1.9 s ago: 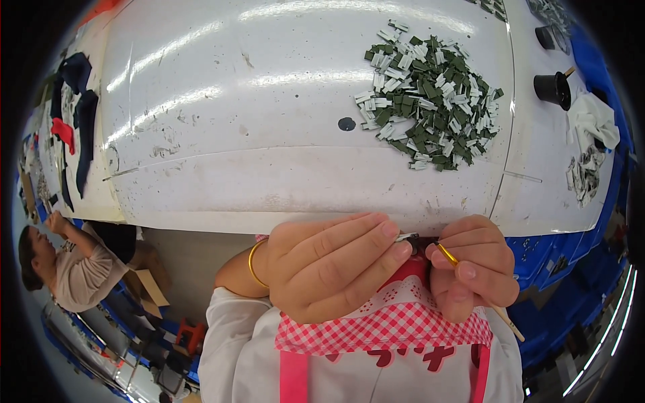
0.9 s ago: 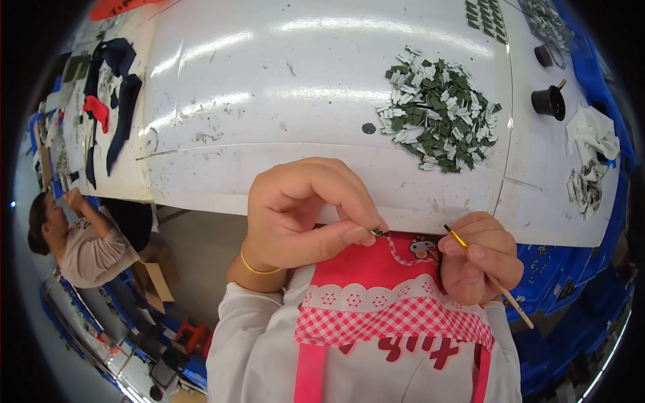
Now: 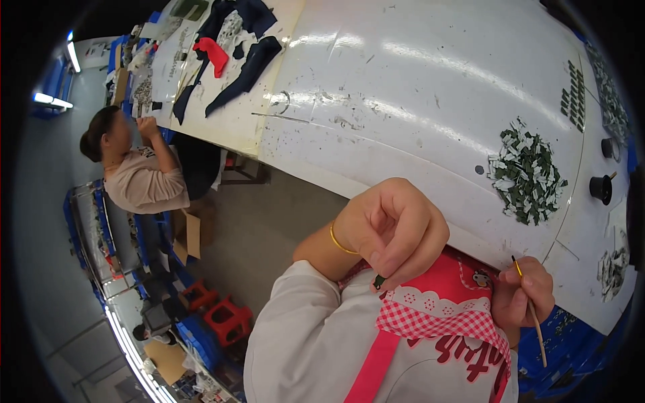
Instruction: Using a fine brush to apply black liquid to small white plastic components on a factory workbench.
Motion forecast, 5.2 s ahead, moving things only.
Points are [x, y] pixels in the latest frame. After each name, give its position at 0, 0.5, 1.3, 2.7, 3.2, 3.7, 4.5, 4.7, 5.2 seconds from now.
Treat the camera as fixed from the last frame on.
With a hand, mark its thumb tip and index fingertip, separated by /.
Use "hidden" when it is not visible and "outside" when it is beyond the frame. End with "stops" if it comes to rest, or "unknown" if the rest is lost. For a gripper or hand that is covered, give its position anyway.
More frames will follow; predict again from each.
fine wooden paintbrush with gold ferrule: [531, 308] [533, 306] [536, 317] hidden [536, 320] [534, 319] hidden [633, 223] hidden
small green and white plastic component: [379, 282] [376, 285] [559, 72] [562, 88] stops
left hand: [387, 269]/[380, 264] [379, 276]/[380, 269] [544, 63]/[551, 65] [552, 78]/[561, 84] [549, 68]/[558, 71] [485, 160]/[488, 150] [481, 154]/[483, 151] [484, 150]/[485, 144] [492, 138]/[496, 134]

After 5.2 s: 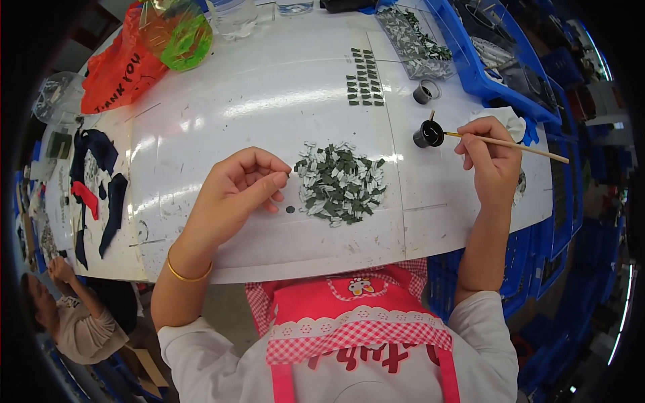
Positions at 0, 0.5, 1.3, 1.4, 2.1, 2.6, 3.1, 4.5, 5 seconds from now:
fine wooden paintbrush with gold ferrule: [505, 144] [456, 269] [404, 286] stops
small green and white plastic component: [289, 174] [349, 246] [362, 249] [362, 250] [362, 250] [362, 251] stops
left hand: [281, 184]/[284, 176] [343, 256]/[342, 245] [347, 258]/[352, 252] [347, 260]/[352, 252] [345, 261]/[351, 253] [344, 262]/[348, 260] [346, 262]/[349, 264] [345, 265]/[351, 254] [345, 267]/[351, 255]
right hand: [467, 137]/[459, 131] [429, 265]/[430, 253] [379, 275]/[379, 269] [379, 275]/[379, 269] [381, 278]/[380, 269] stops

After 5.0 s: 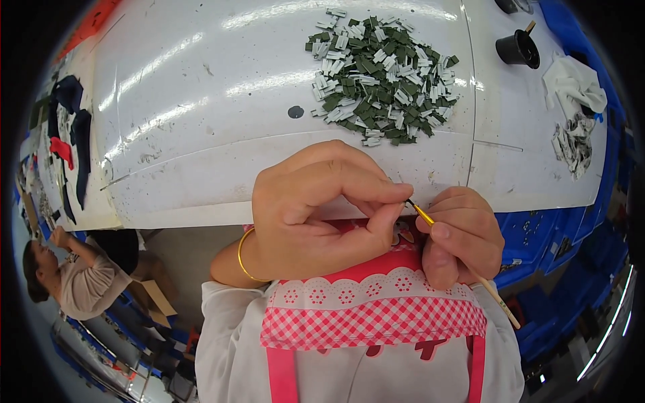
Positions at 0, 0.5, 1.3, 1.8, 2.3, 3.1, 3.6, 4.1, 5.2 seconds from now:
small green and white plastic component: [407, 201] [406, 202] [413, 190] [414, 192] [414, 194] [414, 205] [413, 204] [413, 204] [381, 227]
right hand: [434, 246]/[430, 230] [433, 249]/[427, 233] [446, 256]/[449, 236] [434, 246]/[437, 228] [431, 243]/[438, 227] [445, 255]/[447, 237] unknown

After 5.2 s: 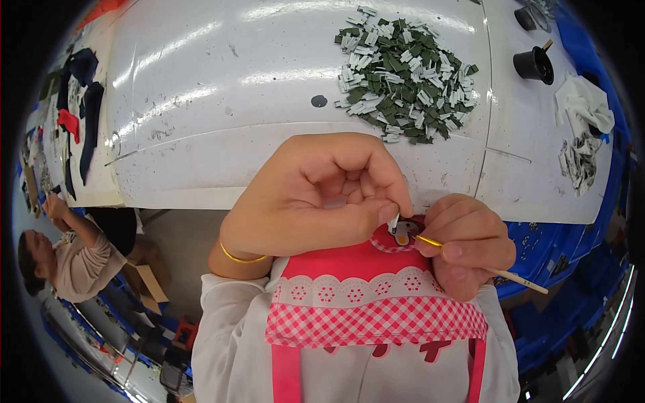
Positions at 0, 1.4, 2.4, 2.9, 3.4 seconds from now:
fine wooden paintbrush with gold ferrule: [480, 264] [471, 263] [489, 258] [465, 262] [463, 263]
small green and white plastic component: [393, 223] hidden [405, 213] [409, 203] hidden
right hand: [442, 263]/[445, 255] [433, 259]/[430, 252] [453, 253]/[458, 247] [435, 253]/[436, 239] [434, 249]/[431, 232]

